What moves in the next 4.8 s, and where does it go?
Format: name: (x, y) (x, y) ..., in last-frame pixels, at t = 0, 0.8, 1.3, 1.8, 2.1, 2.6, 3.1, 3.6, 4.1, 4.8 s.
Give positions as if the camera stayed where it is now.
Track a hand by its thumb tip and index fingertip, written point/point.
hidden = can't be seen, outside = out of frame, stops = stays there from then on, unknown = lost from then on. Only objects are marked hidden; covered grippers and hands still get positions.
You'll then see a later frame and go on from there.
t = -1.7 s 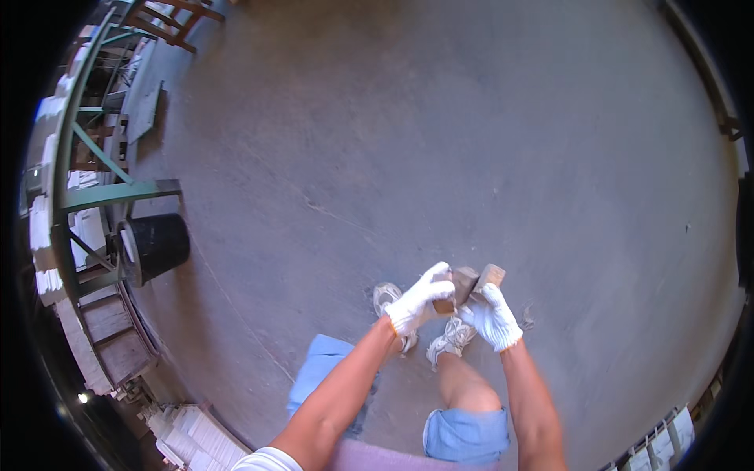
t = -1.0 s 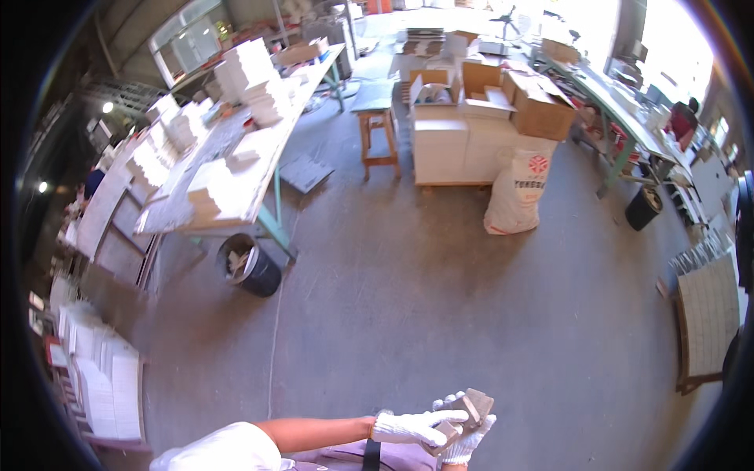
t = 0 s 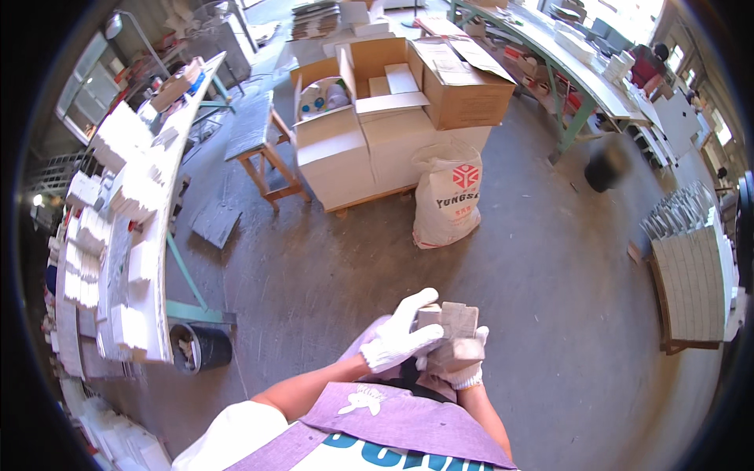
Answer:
bunch of wooden blocks: (452, 334) (502, 167) (483, 153) (439, 150) (433, 155) hidden hidden hidden hidden hidden
white woven sack with red logo: (448, 198) (448, 198) (448, 198) (450, 195) (451, 201) (442, 199) (453, 188) (445, 204) (438, 208) (439, 219)
left hand: (438, 333)/(430, 297) (488, 160)/(479, 146) (430, 177)/(433, 164) (436, 193)/(437, 188) (438, 187)/(434, 181) (419, 204)/(422, 205) (398, 192)/(396, 193) (425, 197)/(410, 205) (407, 202)/(400, 210) (423, 219)/(428, 218)
right hand: (487, 328)/(442, 315) (525, 171)/(490, 167) (500, 144)/(478, 150) (452, 142)/(439, 155) (443, 144)/(437, 153) (444, 161)/(456, 159) (454, 165)/(459, 162) (457, 181)/(466, 183) (460, 190)/(457, 195) (466, 224)/(465, 231)

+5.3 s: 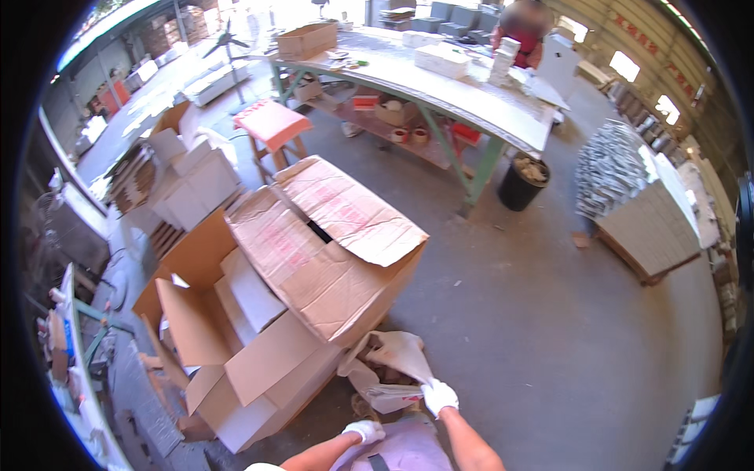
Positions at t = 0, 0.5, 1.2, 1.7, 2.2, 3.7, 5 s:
left hand: (384, 435)/(380, 434) outside outside outside outside outside outside
right hand: (424, 385)/(428, 384) (457, 393)/(455, 388) (384, 431)/(381, 426) (284, 462)/(291, 464) (226, 411)/(222, 408) (182, 430)/(178, 409) (126, 383)/(130, 384)

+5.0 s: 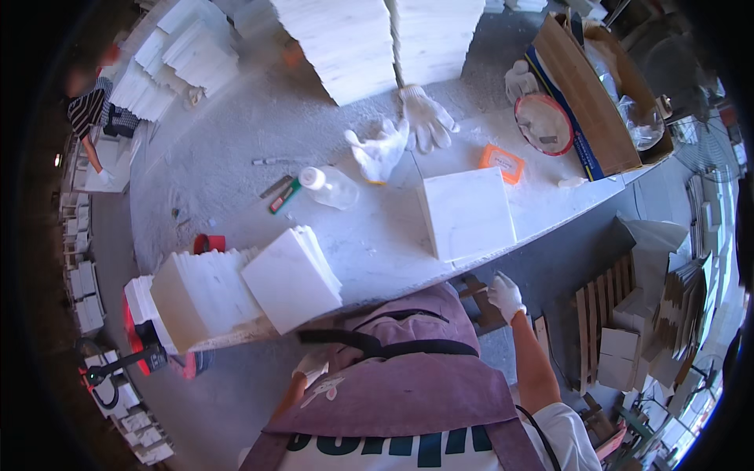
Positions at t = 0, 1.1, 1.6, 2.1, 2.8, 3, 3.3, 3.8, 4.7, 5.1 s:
square white marble tile: (468, 212) (468, 212) (468, 212) (471, 213) (462, 215) (463, 216) (461, 218) (499, 164) (514, 150) (523, 146)
pointed metal blade: hidden (550, 140) (550, 140) (550, 140) (550, 140) (550, 140) (550, 140) (555, 133) (563, 122) (555, 122)
left hand: (328, 355)/(332, 352) (458, 224)/(461, 184) (457, 281)/(466, 260) (435, 243)/(418, 228) (444, 218)/(434, 222) (442, 217)/(436, 224) (427, 219)/(430, 220) (453, 163)/(455, 163) (471, 136)/(469, 132) (486, 131)/(484, 129)
right hand: (496, 279)/(492, 273) (523, 299)/(516, 301) (528, 285)/(525, 281) (508, 232)/(517, 217) (497, 245)/(508, 234) (498, 247)/(505, 235) (533, 218)/(536, 213) (572, 146)/(574, 132) (577, 133)/(573, 130) (566, 130)/(563, 130)

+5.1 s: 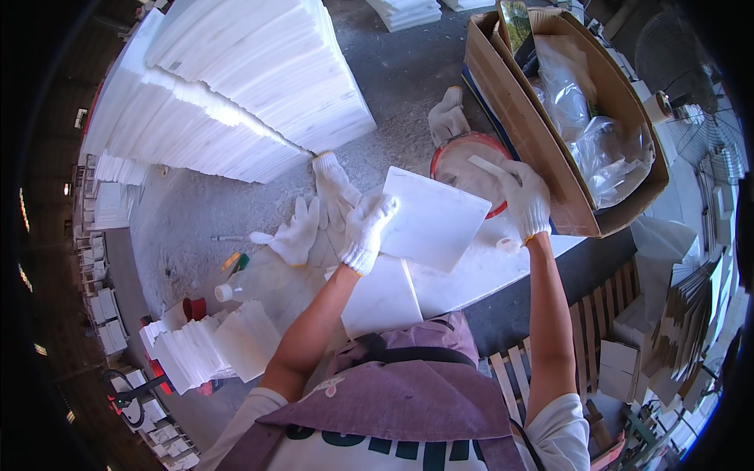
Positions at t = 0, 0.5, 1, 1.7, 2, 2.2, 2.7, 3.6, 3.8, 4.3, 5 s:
square white marble tile: (429, 219) (441, 212) (449, 212) (450, 211) (451, 211) (451, 212) (450, 212) (452, 211) (452, 211) (452, 212) (444, 211)
pointed metal blade: (489, 167) (482, 162) (474, 168) (465, 170) (466, 171) (467, 170) (466, 171) (466, 162) (466, 169) (461, 169) (487, 177)
left hand: (389, 202)/(392, 197) (408, 196)/(409, 191) (418, 191)/(420, 196) (420, 186)/(424, 189) (421, 187)/(424, 188) (421, 187)/(424, 188) (421, 186)/(425, 191) (423, 185)/(425, 194) (425, 185)/(427, 193) (425, 184)/(427, 192) (415, 183)/(420, 191)
right hand: (505, 173)/(506, 171) (504, 173)/(501, 167) (503, 177)/(498, 170) (492, 182)/(489, 172) (491, 182)/(489, 173) (491, 182)/(489, 173) (491, 183)/(489, 173) (493, 171)/(488, 161) (490, 174)/(486, 166) (488, 174)/(484, 166) (536, 194)/(539, 178)

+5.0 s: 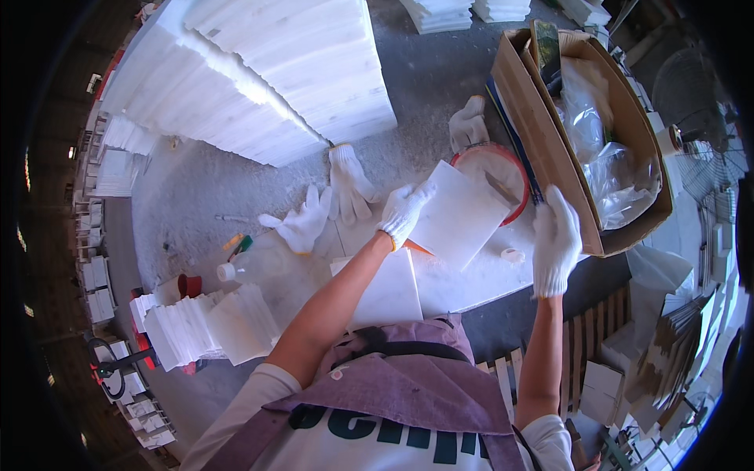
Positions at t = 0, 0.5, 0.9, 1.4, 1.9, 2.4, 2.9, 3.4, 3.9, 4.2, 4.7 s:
square white marble tile: (456, 215) (441, 211) (433, 205) (431, 208) (431, 209) (430, 208) (430, 208) (430, 208) (430, 197) (410, 206) (396, 231)
small white glue bottle: (512, 256) (513, 257) (518, 244) (454, 179) (435, 177) (431, 174) (436, 174) (470, 183) (529, 251) (525, 254) hidden
left hand: (430, 185)/(434, 193) (410, 183)/(415, 186) (401, 182)/(406, 187) (399, 183)/(404, 192) (403, 183)/(408, 193) (402, 182)/(408, 195) (403, 183)/(408, 196) (401, 182)/(407, 195) (393, 172)/(399, 183) (365, 180)/(375, 182) (342, 208)/(354, 205)
right hand: (547, 209)/(552, 194) (513, 264)/(531, 244) (515, 246)/(527, 233) (463, 192)/(467, 168) (441, 178)/(446, 160) (435, 172)/(440, 159) (435, 171)/(439, 158) (483, 193)/(482, 169) (525, 255)/(535, 243) (521, 257)/(544, 243) (479, 241)/(498, 218)

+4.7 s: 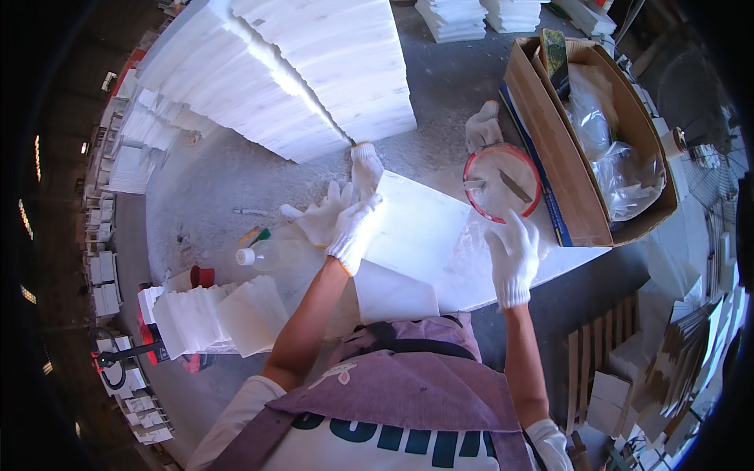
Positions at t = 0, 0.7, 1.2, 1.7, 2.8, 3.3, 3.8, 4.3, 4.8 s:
square white marble tile: (415, 226) (419, 227) (483, 211) (443, 215) (405, 280) stops
flat metal scraper blade: (475, 184) (478, 178) hidden hidden (447, 308) (461, 305) (467, 235) (429, 232) (425, 233)
left hand: (363, 202)/(375, 200) (390, 194)/(396, 199) (454, 203)/(465, 212) (420, 181)/(424, 188) (417, 245)/(396, 237) (429, 268)/(417, 230) (418, 279)/(417, 257) (411, 281)/(412, 260) (413, 282)/(412, 261)
right hand: (494, 236)/(512, 213) (480, 183)/(477, 175) (578, 189)/(591, 177) (522, 196)/(517, 185) (448, 322)/(449, 309) (460, 319)/(462, 309) (480, 256)/(480, 239) (453, 233)/(445, 223) (450, 238)/(442, 227)

